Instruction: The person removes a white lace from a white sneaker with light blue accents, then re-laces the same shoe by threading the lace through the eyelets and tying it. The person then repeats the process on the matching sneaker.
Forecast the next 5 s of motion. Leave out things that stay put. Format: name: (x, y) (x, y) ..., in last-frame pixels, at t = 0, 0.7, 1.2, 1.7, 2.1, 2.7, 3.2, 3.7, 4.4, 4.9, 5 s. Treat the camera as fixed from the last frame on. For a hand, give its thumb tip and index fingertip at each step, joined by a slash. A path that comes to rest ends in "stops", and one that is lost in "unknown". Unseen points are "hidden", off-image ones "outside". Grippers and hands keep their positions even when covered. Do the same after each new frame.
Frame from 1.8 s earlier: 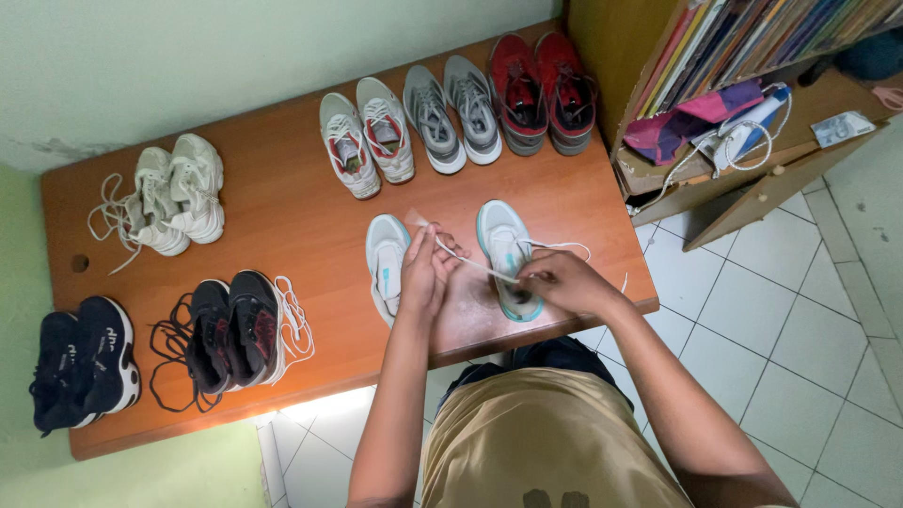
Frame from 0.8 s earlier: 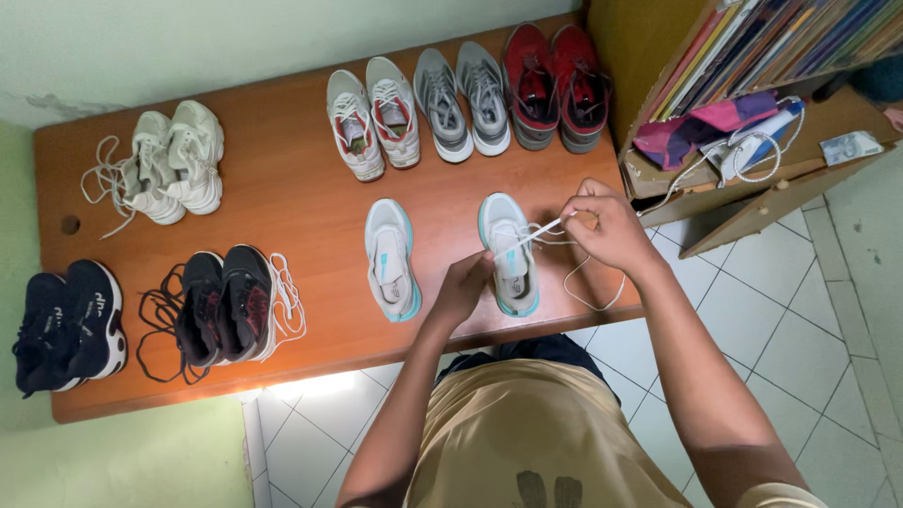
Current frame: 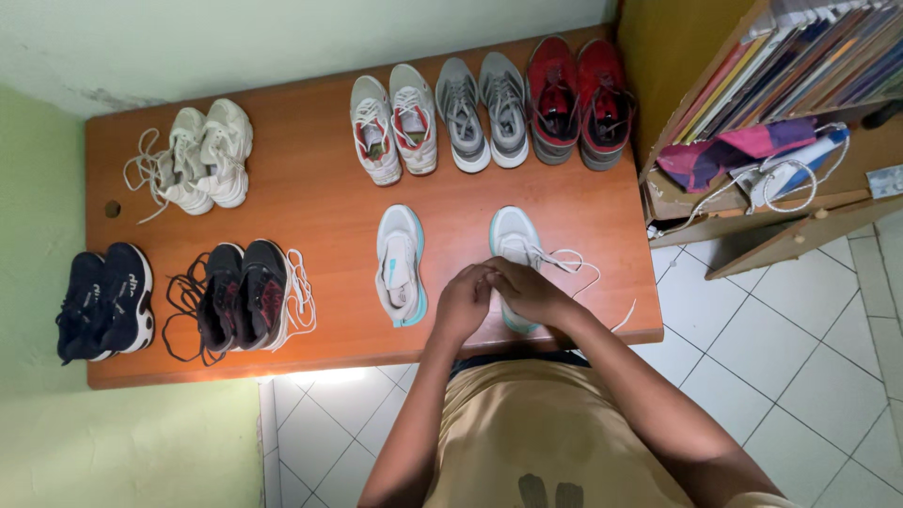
white sneaker with light blue accents: (516, 257) (504, 274) (503, 276) (505, 274) (504, 273) (507, 279) (506, 277) (507, 276) (501, 289) (509, 276) (511, 277)
white shoelace: (539, 257) (507, 259) (503, 258) (499, 255) (500, 253) (496, 262) (503, 262) (498, 262) (498, 275) (502, 262) (504, 264)
left hand: (486, 283)/(493, 271) (497, 265)/(484, 255) (487, 264)/(485, 259) (487, 265)/(488, 258) (482, 259)/(487, 258) (419, 254)/(423, 256) (474, 266)/(478, 267) (466, 280)/(448, 260) (444, 297)/(436, 310) (476, 286)/(460, 265) (487, 273)/(480, 255)
right hand: (487, 277)/(482, 272) (509, 261)/(504, 257) (497, 261)/(501, 259) (497, 260)/(497, 254) (494, 260)/(497, 255) (504, 269)/(519, 251) (514, 265)/(518, 254) (516, 266)/(517, 254) (522, 279)/(538, 280) (525, 276)/(536, 270) (525, 275)/(535, 270)

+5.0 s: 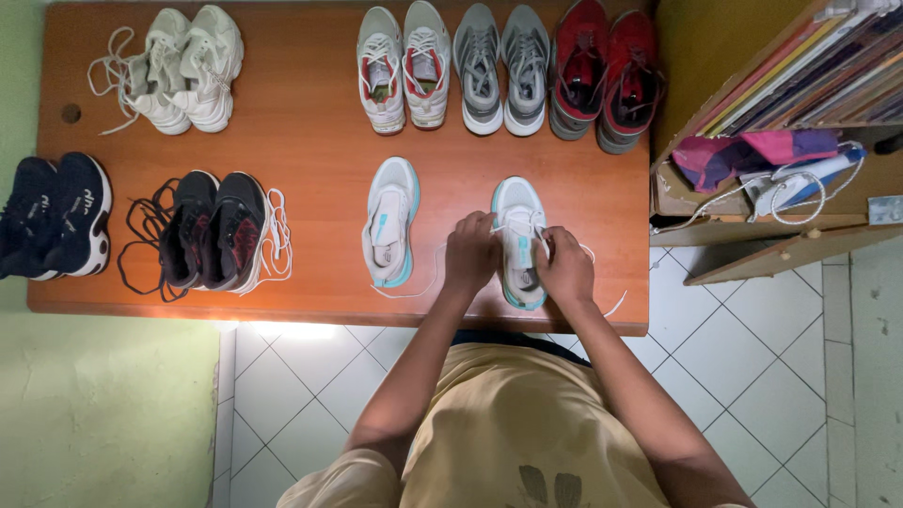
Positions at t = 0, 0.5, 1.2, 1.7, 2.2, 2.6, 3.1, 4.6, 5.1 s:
white shoelace: (516, 229) (519, 226) (500, 227) (501, 274) (500, 248) (521, 229) (529, 233) (535, 227) (549, 233)
left hand: (497, 236)/(493, 217) (458, 241)/(458, 244) (460, 220)/(467, 224) (429, 253)/(410, 243) (487, 256)/(482, 266) (517, 236)/(509, 226) (530, 235)/(532, 232) (523, 235)/(517, 216) (505, 243)/(491, 242)
right hand: (537, 243)/(547, 239) (548, 240)/(559, 236) (500, 289)/(494, 302) (543, 277)/(544, 285) (528, 250)/(532, 251) (543, 239)/(547, 234) (543, 237)/(544, 235) (557, 232)/(550, 233) (635, 260)/(639, 265)

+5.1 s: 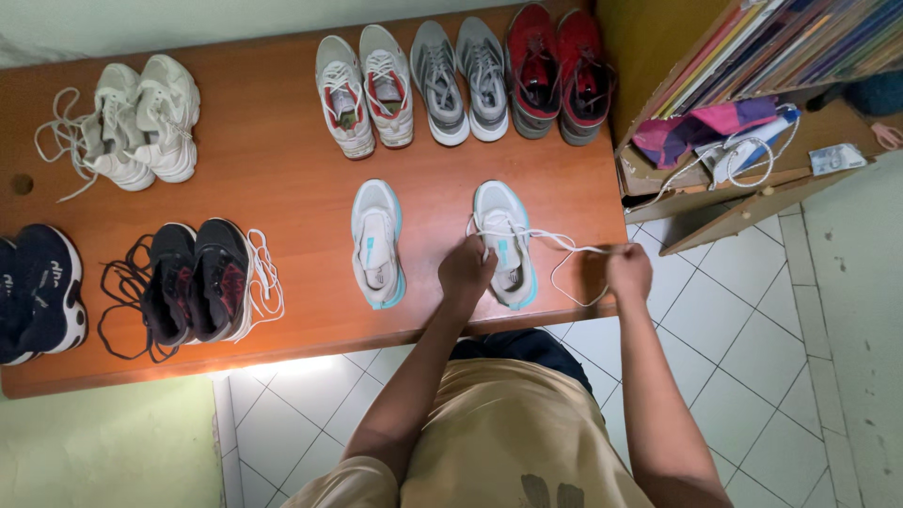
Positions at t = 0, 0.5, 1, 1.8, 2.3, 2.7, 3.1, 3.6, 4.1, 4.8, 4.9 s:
white shoelace: (533, 234) (513, 237) (513, 235) (546, 239) (511, 231) (520, 235) (524, 235) (515, 232) stops
left hand: (495, 251)/(481, 253) (490, 253)/(481, 249) (490, 251)/(480, 248) (484, 246)/(474, 243) (491, 240)/(481, 236) (485, 239)/(477, 237) (486, 238)/(475, 236) (491, 235)/(486, 228) stops
right hand: (619, 247)/(623, 251) (529, 240)/(532, 244) (526, 240)/(526, 236) (646, 251)/(633, 264) (523, 237)/(524, 235) (542, 236)/(539, 251) (547, 237)/(542, 243) (524, 239)/(523, 234) (523, 230)/(524, 245) (520, 237)/(525, 235) (522, 239)/(526, 235)

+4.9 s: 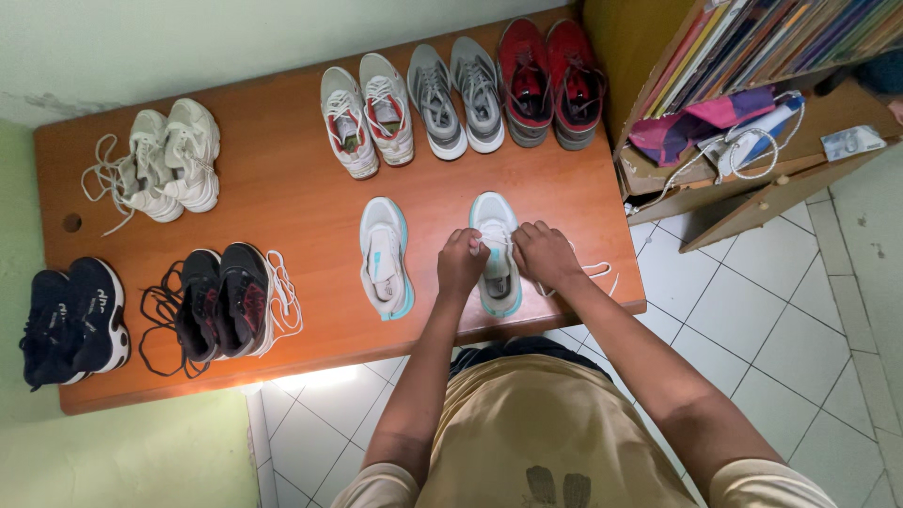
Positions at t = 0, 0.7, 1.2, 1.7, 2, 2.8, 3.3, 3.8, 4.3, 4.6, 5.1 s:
white shoelace: (505, 240) (515, 245) (539, 255) (555, 262) (542, 263) (513, 257) (512, 268) (507, 266) (498, 255) (493, 253) (492, 244)
left hand: (480, 245)/(478, 237) (501, 246)/(501, 243) (513, 236)/(511, 233) (525, 233)/(527, 224) (534, 228)/(534, 219) (492, 261)/(513, 256) (458, 258)/(459, 240) (516, 278)/(508, 277) (486, 267)/(475, 262) (475, 261)/(476, 257) (474, 260)/(477, 253)
right hand: (515, 248)/(519, 244) (525, 244)/(518, 247) (573, 257)/(570, 260) (605, 268)/(610, 272) (571, 266)/(574, 265) (524, 260)/(518, 254) (570, 288)/(561, 286) (522, 265)/(511, 264) (499, 258)/(499, 258) (493, 259)/(496, 257) (487, 259)/(492, 256)

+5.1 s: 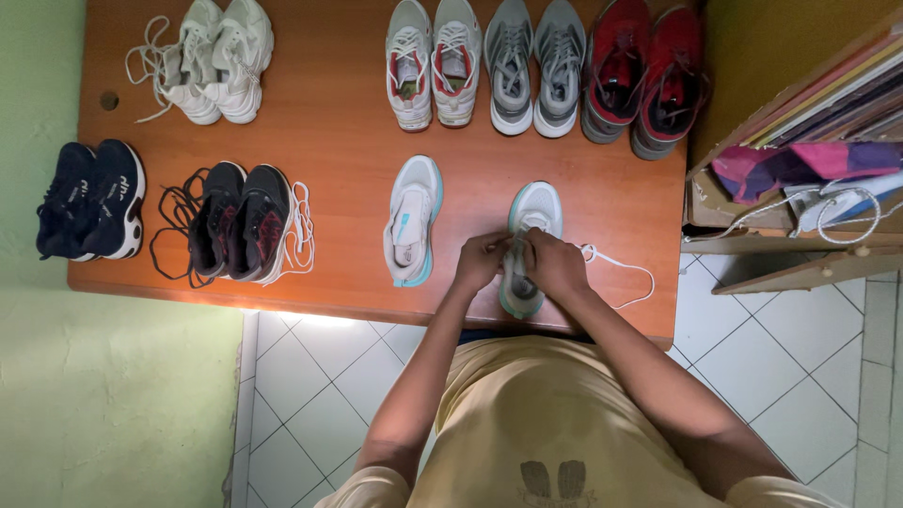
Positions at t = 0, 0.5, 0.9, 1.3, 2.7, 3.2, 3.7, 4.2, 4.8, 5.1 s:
white sneaker with light blue accents: (529, 250) (533, 250) (521, 249) (529, 254) (576, 242) stops
white shoelace: (533, 230) (534, 230) (525, 238) (536, 241) (587, 225) (584, 226) (581, 228) (573, 229) (548, 259) (564, 245)
left hand: (509, 241)/(513, 235) (510, 240)/(516, 237) (471, 244)/(476, 242) (469, 277)/(463, 257) (555, 235)/(548, 237) (507, 260)/(503, 242) (542, 240)/(539, 242) (512, 257)/(518, 261) (500, 232)/(502, 231) (483, 250)/(455, 233)
right hand: (524, 244)/(530, 243) (526, 242)/(529, 241) (544, 247)/(554, 229) (551, 250)/(568, 220) (603, 247)/(611, 239) (605, 246)/(613, 240) (607, 247)/(613, 242) (597, 249)/(612, 245) (583, 289)/(576, 301) (586, 303)/(577, 301)

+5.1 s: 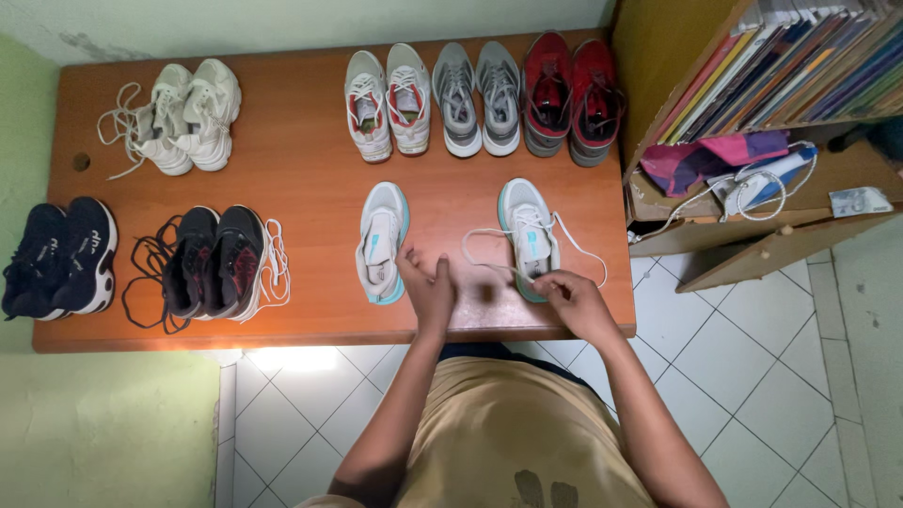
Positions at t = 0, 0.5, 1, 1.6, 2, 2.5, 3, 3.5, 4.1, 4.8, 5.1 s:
white sneaker with light blue accents: (529, 240) (529, 240) (529, 251) (520, 248) (524, 245) (523, 243) (524, 241) (514, 250) (515, 253) (517, 248) (521, 244)
white shoelace: (516, 240) (523, 239) (522, 239) (536, 239) (541, 237) (541, 235) (540, 242) (553, 272) (542, 261) (531, 249) (539, 258)
left hand: (445, 255)/(418, 243) (506, 259)/(499, 275) (497, 257)/(500, 257) (540, 245)/(533, 252) (542, 249)/(537, 251) (537, 250)/(537, 246) (514, 244)/(507, 220) (503, 250)/(495, 233) (497, 255)/(489, 249) (507, 251)/(500, 242) (530, 237)/(519, 230)
right hand: (544, 288)/(537, 288) (549, 249)/(547, 252) (555, 252)/(556, 249) (551, 254)/(543, 254) (552, 254)/(550, 255) (558, 248)/(551, 245) (582, 241)/(575, 242) (633, 291)/(630, 293) (589, 271)/(576, 270) (538, 257)/(540, 260) (557, 261)/(553, 280)

